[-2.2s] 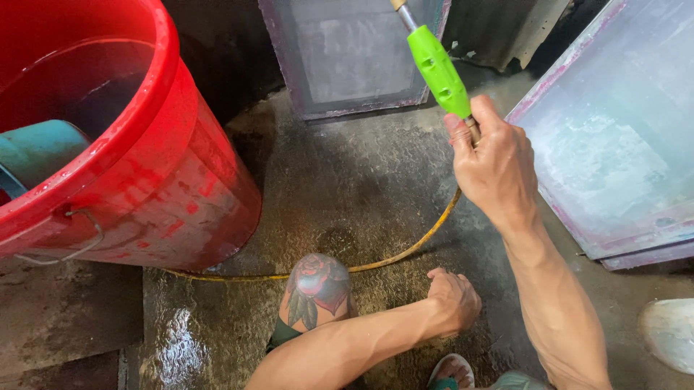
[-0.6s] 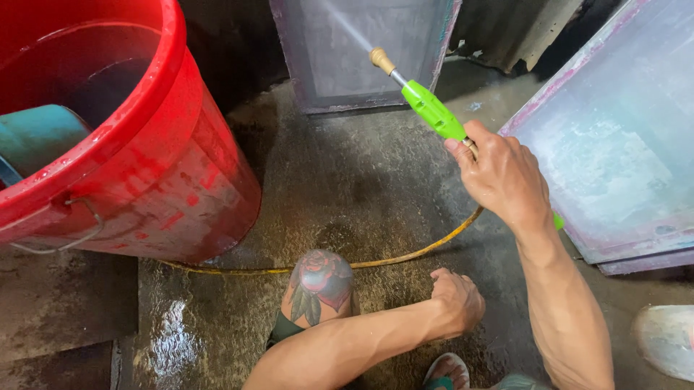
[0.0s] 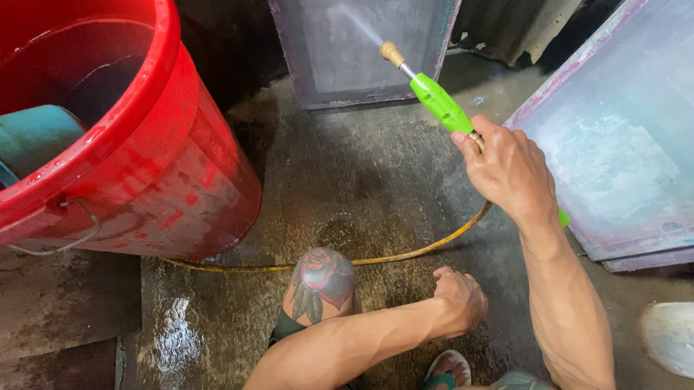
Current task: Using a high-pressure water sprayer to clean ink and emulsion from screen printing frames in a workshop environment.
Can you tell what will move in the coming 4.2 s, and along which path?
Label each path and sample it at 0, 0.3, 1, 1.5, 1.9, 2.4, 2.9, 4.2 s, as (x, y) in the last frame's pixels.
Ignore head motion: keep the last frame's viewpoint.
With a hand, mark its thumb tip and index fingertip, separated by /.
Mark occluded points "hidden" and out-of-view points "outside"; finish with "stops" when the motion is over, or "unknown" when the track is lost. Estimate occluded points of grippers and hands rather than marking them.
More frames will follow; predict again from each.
green spray wand with brass nozzle: (454, 117) (455, 118) (446, 122) (440, 130) (439, 131) (434, 141) (434, 128) (435, 130)
right hand: (457, 138)/(481, 147) (459, 139)/(481, 151) (452, 142)/(473, 154) (447, 148)/(466, 156) (446, 150)/(465, 156) (439, 158)/(464, 164) (442, 149)/(462, 156) (442, 150)/(464, 158)

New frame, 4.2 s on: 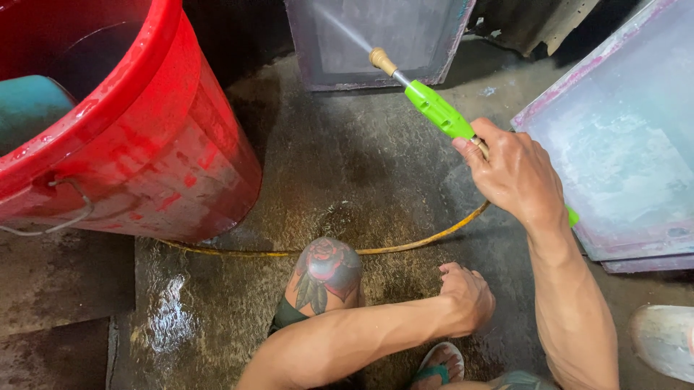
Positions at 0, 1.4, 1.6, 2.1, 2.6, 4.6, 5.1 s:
green spray wand with brass nozzle: (452, 121) (445, 140) (445, 144) (447, 146) (445, 146) (412, 154) (424, 148)
left hand: (475, 300)/(475, 280) (478, 299)/(476, 278) (479, 300)/(476, 279) (483, 305)/(479, 280) (483, 305)/(479, 283) (476, 315)/(476, 287) (476, 314)/(477, 285)
right hand: (459, 143)/(480, 153) (452, 158)/(476, 165) (451, 160)/(476, 167) (452, 161)/(477, 167) (451, 161)/(475, 169) (425, 160)/(422, 167) (423, 155)/(438, 161)

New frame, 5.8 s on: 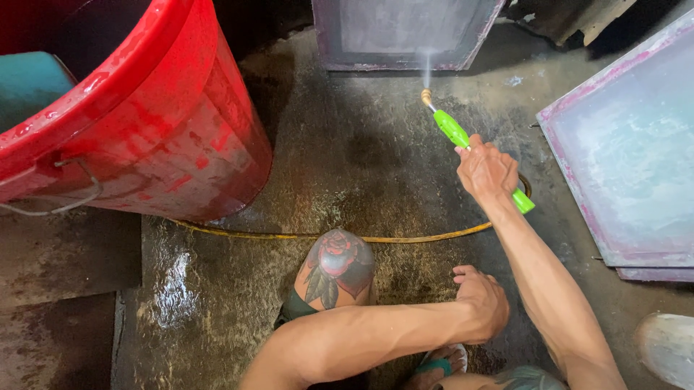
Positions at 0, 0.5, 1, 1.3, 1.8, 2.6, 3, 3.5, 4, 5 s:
green spray wand with brass nozzle: (461, 139) (469, 138) (478, 136) (479, 136) (487, 121) (503, 113) (496, 112) (503, 106) (497, 108) (477, 110)
left hand: (487, 317)/(490, 285) (490, 313)/(489, 285) (490, 316)/(491, 287) (490, 323)/(493, 291) (480, 345)/(475, 321) (480, 347)/(475, 320) (481, 341)/(473, 320) (481, 343)/(473, 321) (480, 346)/(474, 319) (476, 348)/(473, 317)
right hand: (476, 146)/(470, 154) (479, 144)/(477, 154) (477, 146)/(491, 158) (477, 146)/(493, 158) (486, 136)/(500, 149) (501, 128)/(515, 142) (493, 126)/(511, 142) (498, 123)/(515, 135) (494, 124)/(512, 135) (478, 125)/(495, 137)

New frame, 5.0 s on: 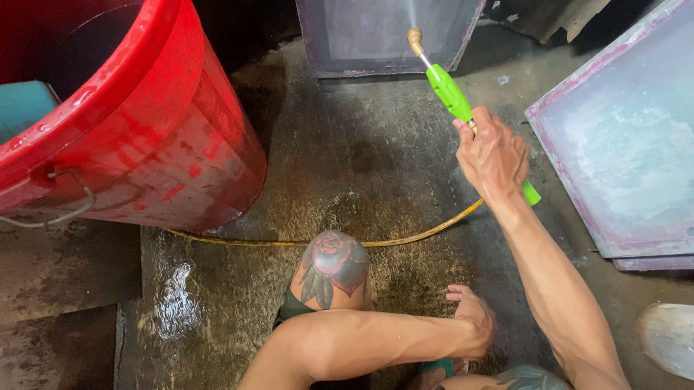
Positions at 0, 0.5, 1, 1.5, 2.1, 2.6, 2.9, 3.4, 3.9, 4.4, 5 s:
green spray wand with brass nozzle: (459, 106) (449, 110) (437, 111) (431, 112) (421, 116) (427, 115) (431, 115) (434, 114) (434, 116) (424, 120) (420, 120)
right hand: (461, 121)/(478, 132) (451, 123)/(468, 132) (440, 124)/(458, 132) (433, 125)/(453, 132) (423, 128)/(445, 136) (430, 128)/(451, 136) (431, 129)/(452, 137) (436, 128)/(456, 136) (437, 129)/(456, 138) (425, 132)/(447, 139) (421, 132)/(445, 139)

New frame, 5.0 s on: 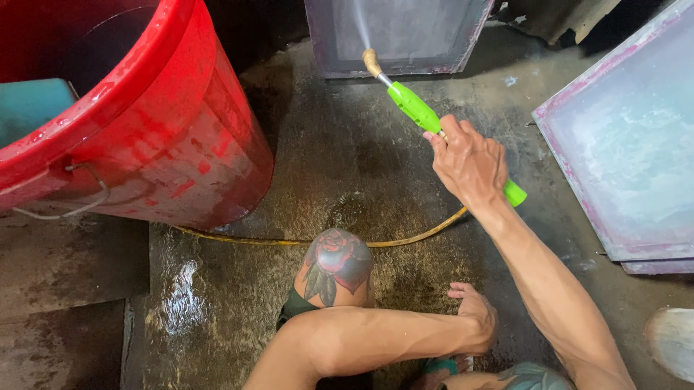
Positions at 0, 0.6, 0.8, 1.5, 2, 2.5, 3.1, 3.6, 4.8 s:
green spray wand with brass nozzle: (427, 119) (429, 116) (444, 109) (469, 87) (449, 66) (456, 70) (456, 84) (450, 85) (443, 84)
left hand: (480, 336)/(471, 309) (468, 356)/(463, 319) (467, 359)/(465, 320) (484, 343)/(477, 330) (499, 357)/(499, 346) (470, 322)/(455, 286) (475, 336)/(460, 316) (467, 331)/(451, 306) (459, 328)/(445, 307)
right hand: (428, 131)/(451, 138) (431, 127)/(451, 135) (441, 123)/(462, 131) (458, 91)/(474, 99) (439, 57)/(449, 58) (437, 61)/(446, 73) (438, 73)/(452, 78) (431, 78)/(446, 80) (425, 76)/(440, 80)

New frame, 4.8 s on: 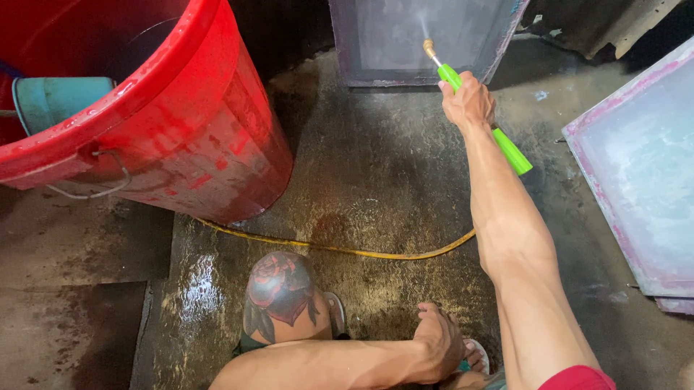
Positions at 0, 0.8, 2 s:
green spray wand with brass nozzle: (461, 92) (459, 106) (536, 70)
right hand: (443, 83)/(459, 87) (438, 100)/(454, 107) (521, 59)/(531, 68)

